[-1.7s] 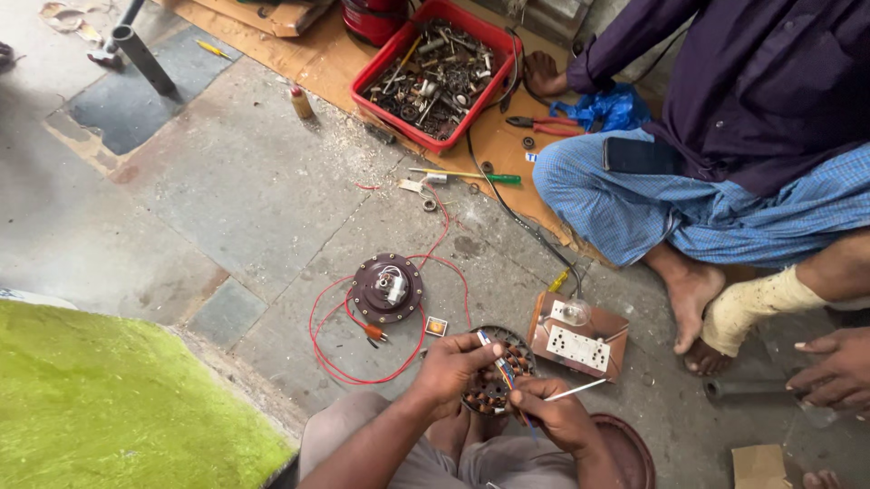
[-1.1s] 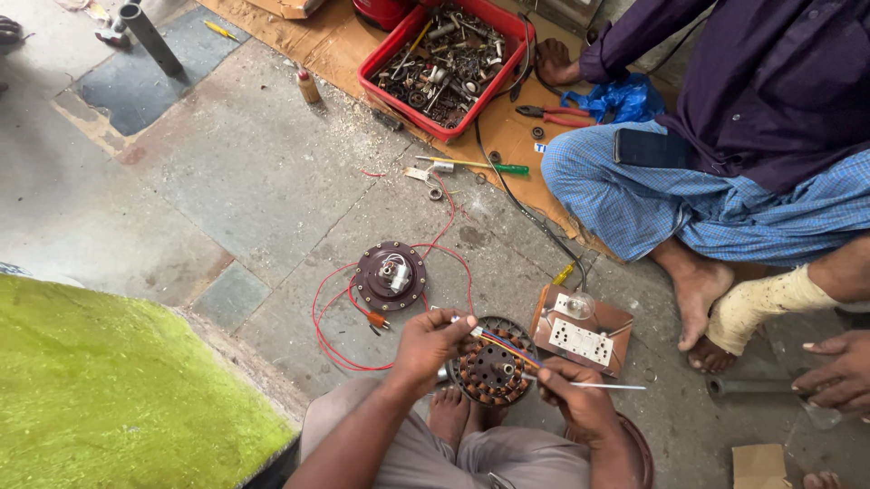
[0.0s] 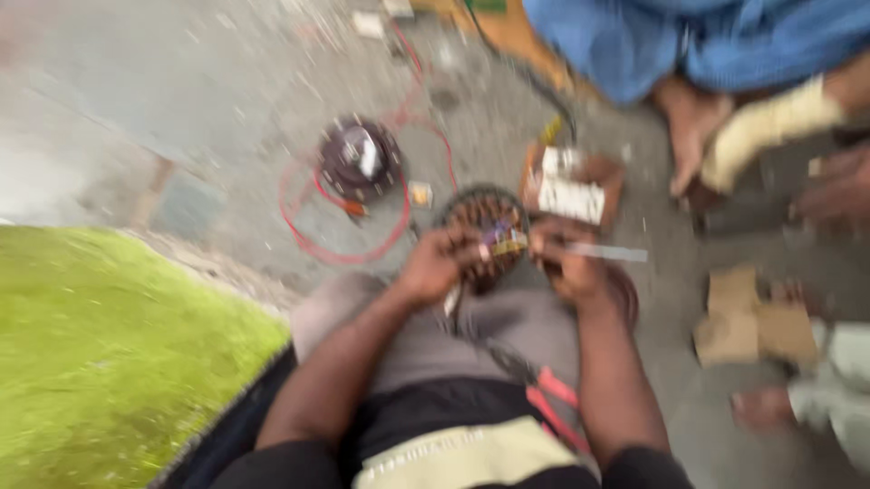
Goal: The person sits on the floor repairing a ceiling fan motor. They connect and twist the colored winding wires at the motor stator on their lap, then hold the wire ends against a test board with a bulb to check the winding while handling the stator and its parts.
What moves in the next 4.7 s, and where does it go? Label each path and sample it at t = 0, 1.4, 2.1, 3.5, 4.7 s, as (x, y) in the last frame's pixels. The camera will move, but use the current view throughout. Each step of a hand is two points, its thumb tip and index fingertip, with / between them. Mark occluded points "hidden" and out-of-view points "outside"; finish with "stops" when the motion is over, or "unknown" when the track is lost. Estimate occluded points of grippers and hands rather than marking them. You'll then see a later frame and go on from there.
bundle of blue, yellow and red wires: (498, 244) (461, 245) (471, 267) (485, 240) (476, 261)
left hand: (481, 254)/(485, 248) (458, 246)/(462, 243) (468, 240)/(478, 248) (484, 255)/(478, 249) (485, 267)/(483, 259)
right hand: (537, 247)/(534, 243) (555, 246)/(550, 240) (513, 249)/(510, 243) (511, 239)/(508, 232) (506, 254)/(509, 244)

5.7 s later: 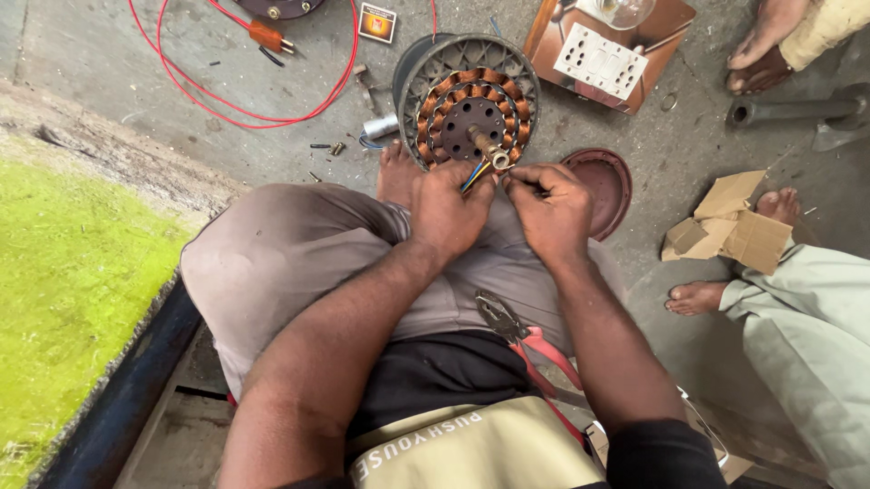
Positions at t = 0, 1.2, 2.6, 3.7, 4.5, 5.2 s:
bundle of blue, yellow and red wires: (477, 173) (488, 170) (489, 163) stops
right hand: (513, 183)/(514, 170) (517, 175)/(520, 164) (507, 185)/(511, 171) (508, 187)/(515, 171) (527, 186)/(530, 166) (523, 167)/(512, 170)

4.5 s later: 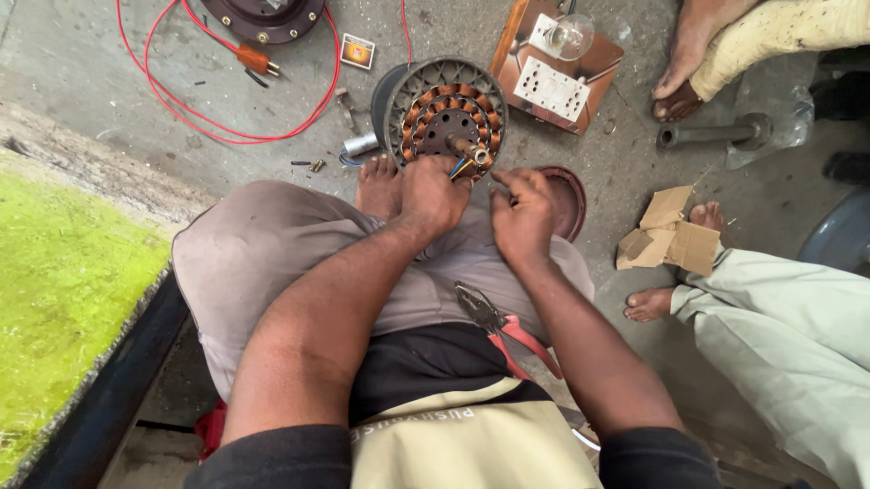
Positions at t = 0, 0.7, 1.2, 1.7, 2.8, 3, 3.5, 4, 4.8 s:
bundle of blue, yellow and red wires: (462, 167) (461, 167) (461, 167) (459, 168) (436, 168) (438, 164) (432, 161) stops
left hand: (468, 181)/(470, 170) (466, 181)/(469, 170) (468, 180)/(470, 169) (465, 182)/(467, 170) (455, 180)/(453, 169) (454, 176)/(449, 167) stops
right hand: (496, 189)/(498, 172) (491, 177)/(480, 180) (482, 188)/(489, 176) (495, 184)/(486, 183) (460, 194)/(469, 175) (464, 180)/(468, 171) (454, 162)/(453, 168) (457, 181)/(464, 166) (450, 170)/(453, 180)

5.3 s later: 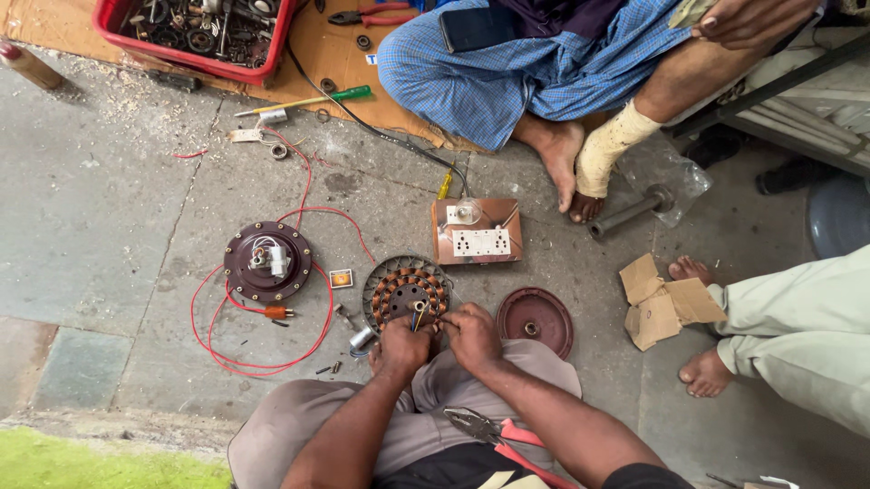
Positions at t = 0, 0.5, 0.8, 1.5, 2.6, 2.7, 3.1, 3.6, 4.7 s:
bundle of blue, yellow and red wires: (416, 321) (416, 321) (415, 323) (427, 323) stops
right hand: (442, 324)/(442, 315) (444, 307)/(443, 318) (443, 307)/(447, 317) (458, 312)/(455, 324) (461, 322)/(461, 315) (461, 320)/(461, 314) (452, 313)/(454, 309) (464, 310)/(456, 307) (456, 316)/(451, 311)

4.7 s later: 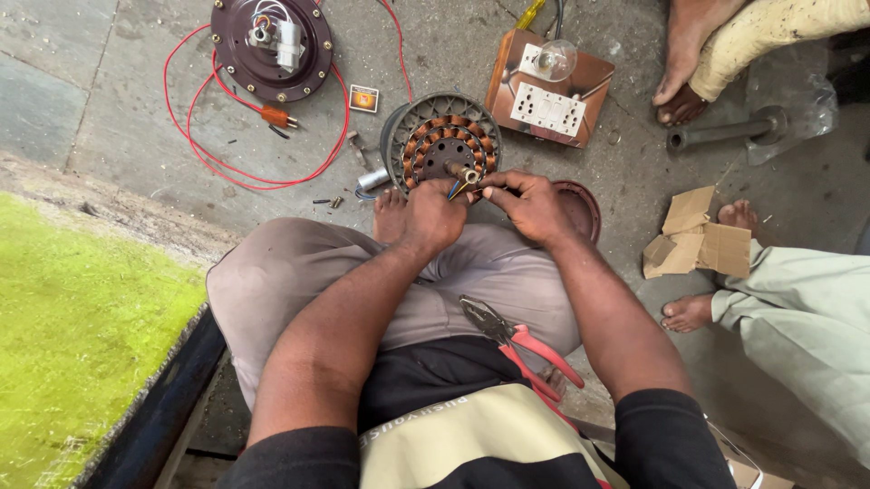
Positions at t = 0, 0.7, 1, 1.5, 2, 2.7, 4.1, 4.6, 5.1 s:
bundle of blue, yellow and red wires: (459, 189) (460, 188) (456, 187) (441, 188) (438, 188) (435, 184) (431, 175) (432, 178) (419, 171)
left hand: (473, 196)/(471, 188) (474, 194)/(469, 186) (470, 196)/(466, 183) (457, 201)/(453, 192) (447, 202)/(446, 193) (447, 200)/(443, 193) (434, 186)/(436, 179) (429, 189)/(427, 176) (409, 180)/(407, 162)
right hand: (488, 194)/(483, 185) (485, 188)/(487, 181) (506, 177)/(501, 178) (470, 183)/(460, 190) (462, 179)/(453, 188) (457, 174)/(455, 186) (452, 198)/(457, 175) (455, 195)/(457, 184) (472, 199)/(473, 194)

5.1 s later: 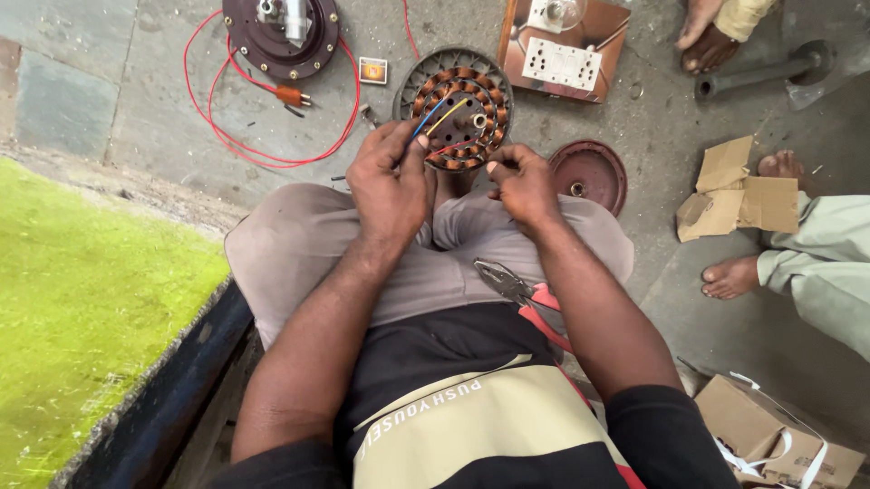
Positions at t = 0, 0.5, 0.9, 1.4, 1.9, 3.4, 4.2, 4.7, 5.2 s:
bundle of blue, yellow and red wires: (430, 129) (426, 125) (423, 127) (419, 148) (428, 172) (438, 139) (455, 153) stops
left hand: (421, 139)/(417, 120) (420, 133)/(423, 123) (411, 135)/(414, 134) (405, 125)/(412, 150) (406, 134)/(421, 151) (437, 147)/(435, 132) (451, 154)/(452, 142) (469, 148)/(468, 143) (472, 146)/(472, 145)
right hand: (490, 165)/(490, 160) (487, 169)/(488, 165) (486, 168)/(487, 164) (482, 175)/(485, 170) (429, 195)/(427, 197) (464, 167)/(470, 144) (475, 162)/(478, 157) (472, 162)/(471, 168) (474, 171)/(477, 168)

